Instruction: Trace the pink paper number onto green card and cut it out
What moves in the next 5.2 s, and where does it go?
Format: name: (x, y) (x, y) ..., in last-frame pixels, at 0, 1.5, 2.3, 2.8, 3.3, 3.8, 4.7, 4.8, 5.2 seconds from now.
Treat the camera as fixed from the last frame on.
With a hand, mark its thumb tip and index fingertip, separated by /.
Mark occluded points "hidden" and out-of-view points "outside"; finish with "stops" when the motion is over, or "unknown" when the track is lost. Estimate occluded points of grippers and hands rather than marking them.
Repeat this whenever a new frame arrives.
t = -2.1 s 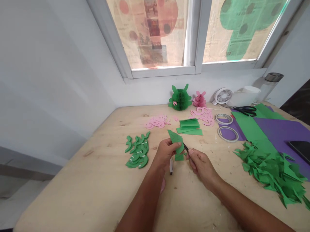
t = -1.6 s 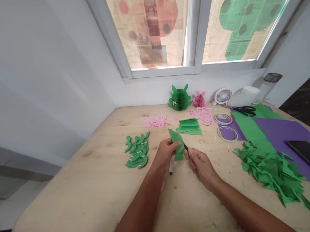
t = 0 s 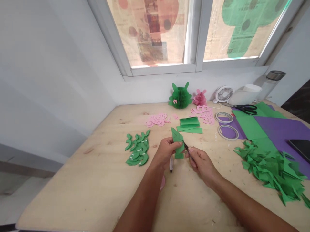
left hand: (185, 144)/(184, 145) (184, 144)/(184, 146) (184, 147)/(184, 149) (183, 148)/(184, 150) (185, 148)/(185, 150) (182, 142)/(176, 146) stops

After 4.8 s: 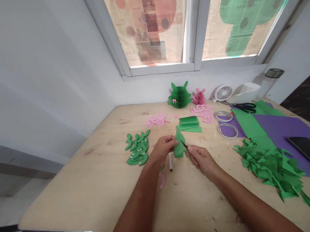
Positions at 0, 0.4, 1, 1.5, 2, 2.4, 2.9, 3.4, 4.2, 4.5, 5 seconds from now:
green card piece: (180, 140) (180, 141) (180, 140) (178, 139) (188, 143) (188, 145) (185, 141) (184, 139) stops
small thread snips: (187, 148) (187, 148) (187, 148) (190, 144) (199, 141) (198, 142) (197, 139) (192, 142) (190, 144) (191, 143) (194, 145)
left hand: (181, 142)/(176, 147) (180, 142)/(176, 147) (180, 143)/(176, 146) (178, 138)/(173, 142) (191, 144)/(186, 148) (189, 144)/(186, 146) (185, 138)/(180, 141) (182, 137)/(178, 140) (184, 138)/(180, 143) (184, 138)/(181, 142) (185, 139)/(184, 140)
right hand: (188, 146)/(188, 158) (188, 147)/(188, 157) (188, 147)/(188, 158) (192, 143)/(189, 153) (192, 144)/(195, 148) (191, 146)/(195, 149) (198, 140)/(193, 147) (193, 143)/(190, 152) (191, 144)/(191, 154) (191, 146)/(192, 154) (191, 148)/(190, 152)

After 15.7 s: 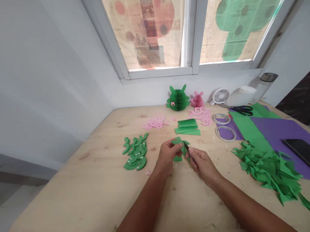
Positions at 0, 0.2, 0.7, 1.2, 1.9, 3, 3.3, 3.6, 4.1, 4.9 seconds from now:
small thread snips: (188, 150) (188, 151) (187, 150) (187, 149) (187, 149) (187, 149) (187, 149) (186, 150) (185, 151) (194, 147)
left hand: (184, 145)/(183, 146) (185, 145)/(183, 146) (184, 145)/(183, 147) (184, 145)/(183, 147) (184, 145)/(183, 148) (184, 146)/(183, 149) (184, 146)/(182, 149) (183, 147)/(182, 150) (182, 148)/(179, 152) (183, 145)/(181, 148)

